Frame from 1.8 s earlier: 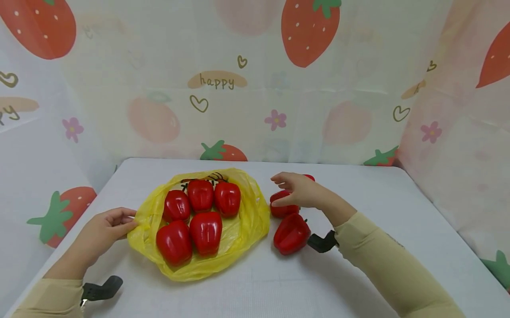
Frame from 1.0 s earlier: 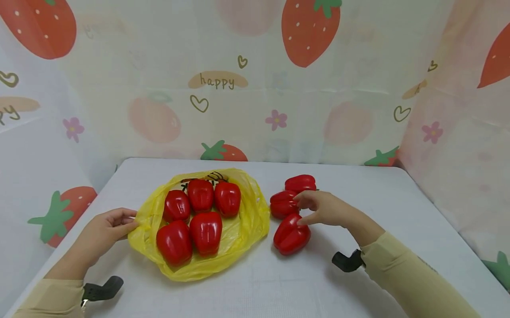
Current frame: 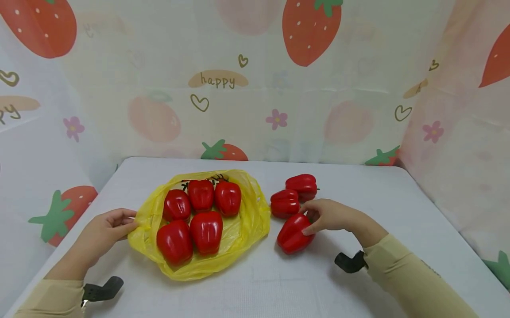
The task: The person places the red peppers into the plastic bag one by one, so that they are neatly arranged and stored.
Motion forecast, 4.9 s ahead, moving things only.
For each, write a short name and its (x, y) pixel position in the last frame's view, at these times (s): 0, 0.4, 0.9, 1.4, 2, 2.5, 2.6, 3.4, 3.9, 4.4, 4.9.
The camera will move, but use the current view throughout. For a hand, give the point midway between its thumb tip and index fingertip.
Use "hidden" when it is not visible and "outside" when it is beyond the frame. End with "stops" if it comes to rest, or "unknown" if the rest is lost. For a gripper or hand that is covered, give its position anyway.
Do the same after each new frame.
red bell pepper: (296, 233) (305, 228) (309, 222) (310, 223) (309, 225) (309, 225) (309, 225) (312, 220) (314, 212) (298, 201) (264, 206)
right hand: (295, 220) (303, 215) (306, 205) (305, 205) (304, 212) (303, 219) (304, 218) (309, 217) (309, 209) (294, 201) (264, 205)

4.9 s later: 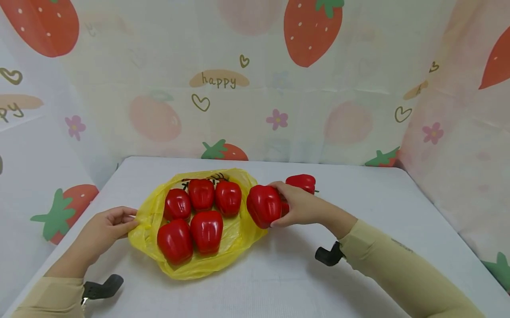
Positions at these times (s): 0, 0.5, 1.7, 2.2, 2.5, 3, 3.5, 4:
red bell pepper: (265, 206) (244, 218) (237, 228) stops
right hand: (264, 205) (246, 214) (238, 225) (237, 222) (238, 221) (244, 214) (263, 194) (277, 196)

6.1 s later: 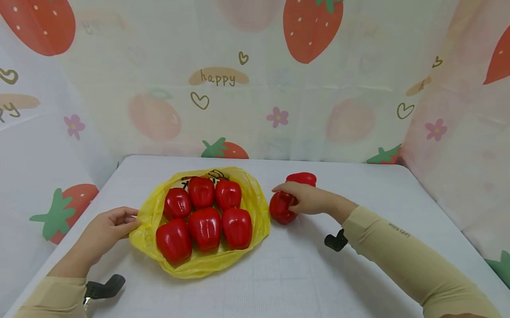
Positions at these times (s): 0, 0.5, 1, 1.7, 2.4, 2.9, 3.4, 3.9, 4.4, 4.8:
red bell pepper: (283, 207) (283, 206) (284, 206) (283, 205) (281, 193) (259, 186) (230, 185) (200, 190) (188, 197) (185, 198)
right hand: (276, 200) (278, 200) (282, 207) (282, 206) (278, 193) (259, 187) (232, 185) (205, 189) (195, 197) (191, 195)

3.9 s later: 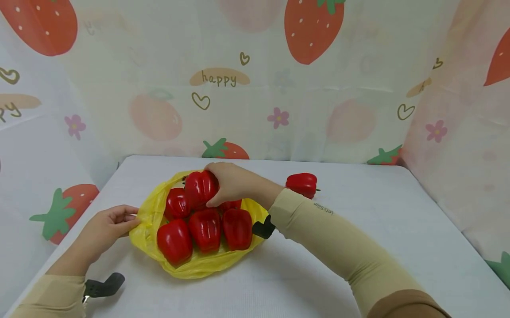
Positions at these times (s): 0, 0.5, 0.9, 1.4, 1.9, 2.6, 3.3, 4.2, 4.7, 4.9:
red bell pepper: (201, 190) (189, 198) (185, 198) (186, 200) (207, 219) stops
right hand: (206, 190) (195, 197) (192, 195) (191, 195) (196, 194) (208, 186) (253, 167) (298, 173) (300, 180) (300, 180)

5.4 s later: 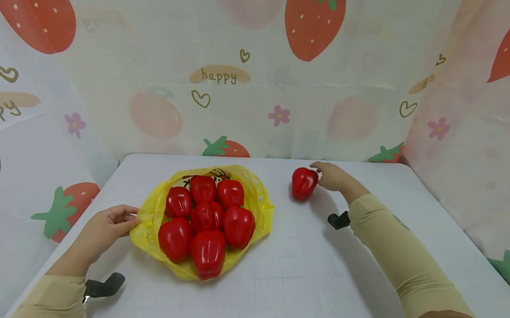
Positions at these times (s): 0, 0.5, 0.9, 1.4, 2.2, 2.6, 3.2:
red bell pepper: (304, 184) (303, 184) (302, 184) (302, 181) (273, 167) (240, 173) (219, 187)
right hand: (307, 172) (301, 177) (299, 180) (298, 178) (270, 167) (240, 172) (218, 184)

